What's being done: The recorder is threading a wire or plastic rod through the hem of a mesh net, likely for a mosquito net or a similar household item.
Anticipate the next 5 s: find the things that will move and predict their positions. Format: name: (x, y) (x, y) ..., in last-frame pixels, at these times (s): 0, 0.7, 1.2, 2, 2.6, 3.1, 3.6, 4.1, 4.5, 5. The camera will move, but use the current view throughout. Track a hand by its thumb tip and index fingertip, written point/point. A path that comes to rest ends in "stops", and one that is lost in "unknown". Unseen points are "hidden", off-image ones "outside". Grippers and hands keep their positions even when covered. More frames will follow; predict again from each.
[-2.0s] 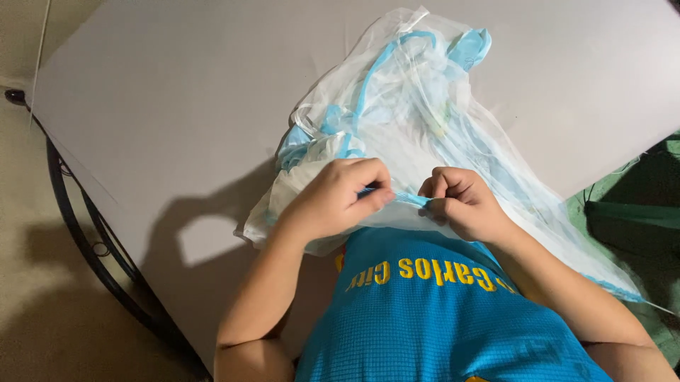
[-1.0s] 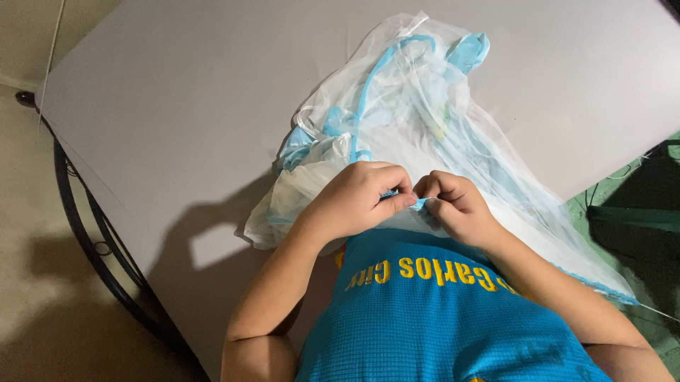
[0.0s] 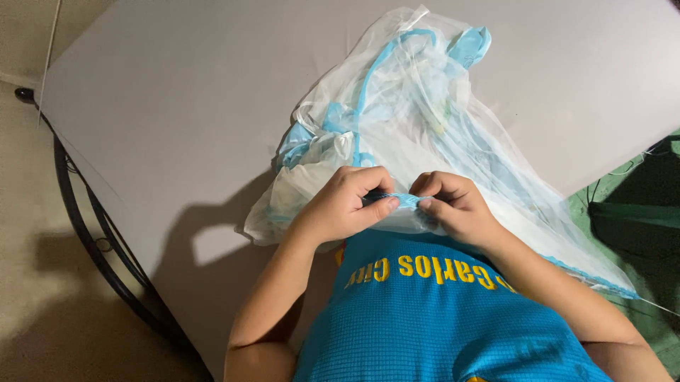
left hand: (398, 203)/(386, 199) (413, 212)/(408, 199) (378, 196)/(372, 192) (410, 210)/(404, 202) (397, 181)/(385, 176) (351, 178)/(347, 173) (371, 186)/(363, 182) (396, 191)/(393, 186) (388, 201)/(392, 184) (373, 184)/(367, 181)
right hand: (421, 205)/(426, 209) (408, 214)/(408, 210) (413, 205)/(419, 211) (424, 210)/(432, 209) (410, 194)/(406, 172) (400, 191)/(403, 190) (414, 192)/(416, 193) (412, 198)/(412, 186) (403, 193)/(402, 191) (414, 192)/(414, 188)

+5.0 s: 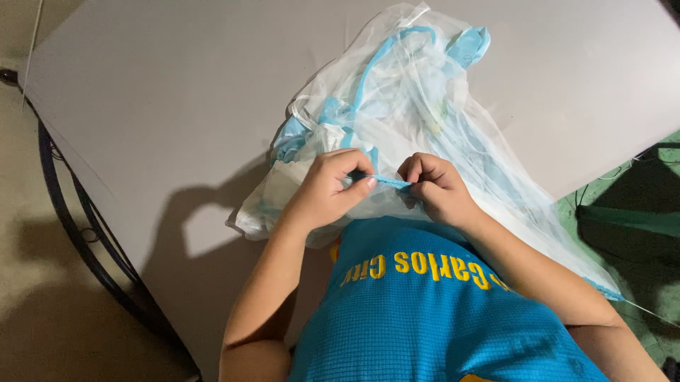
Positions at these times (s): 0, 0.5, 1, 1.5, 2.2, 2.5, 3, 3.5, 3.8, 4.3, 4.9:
left hand: (374, 181)/(369, 178) (387, 186)/(380, 180) (393, 189)/(391, 179) (372, 181)/(366, 175) (392, 191)/(391, 184) (390, 189)/(391, 181) (370, 183)/(363, 180) (396, 193)/(392, 186) (399, 185)/(392, 184) (381, 189)/(379, 183) (400, 191)/(396, 186)
right hand: (414, 191)/(414, 187) (395, 199)/(395, 188) (416, 191)/(415, 188) (401, 188)/(405, 189) (413, 192)/(416, 191) (397, 196)/(396, 189) (401, 190)/(404, 194) (417, 193)/(423, 196) (402, 194)/(400, 188) (415, 190)/(419, 191) (410, 199)/(402, 184)

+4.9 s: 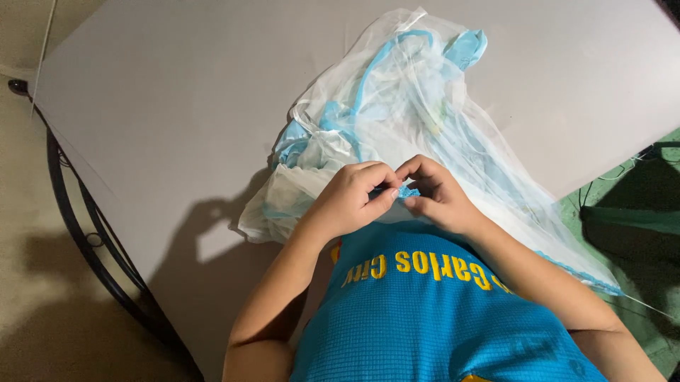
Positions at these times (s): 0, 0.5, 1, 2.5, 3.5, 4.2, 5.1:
thin white rod: (646, 306) (641, 305) (637, 302) (634, 304) (636, 307) (638, 307) (632, 310)
left hand: (397, 193)/(393, 188) (377, 189)/(372, 183) (389, 198)/(386, 192) (359, 176)/(357, 170) (386, 178)/(382, 175) (381, 186)/(376, 180) (390, 190)/(387, 183)
right hand: (407, 201)/(399, 186) (399, 196)/(403, 199) (411, 197)/(418, 200) (394, 180)/(396, 181) (398, 193)/(396, 177) (404, 195)/(409, 194) (400, 195)/(402, 184)

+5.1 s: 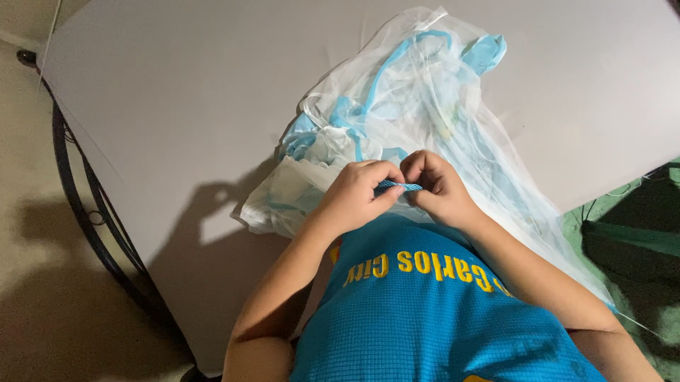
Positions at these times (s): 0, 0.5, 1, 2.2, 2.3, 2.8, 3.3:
white mesh net with blue trim: (414, 141) (413, 142) (409, 142) (384, 138) (366, 148) (328, 164) (373, 142)
left hand: (401, 189)/(399, 182) (390, 187)/(390, 172) (397, 186)/(392, 182) (358, 177)/(353, 173) (347, 187)/(342, 182) (330, 200)/(324, 194) (356, 186)/(348, 182)
right hand: (409, 196)/(413, 185) (412, 194)/(417, 195) (419, 193)/(426, 192) (373, 181)/(375, 177) (361, 187)/(363, 184) (344, 189)/(347, 188) (394, 182)/(397, 181)

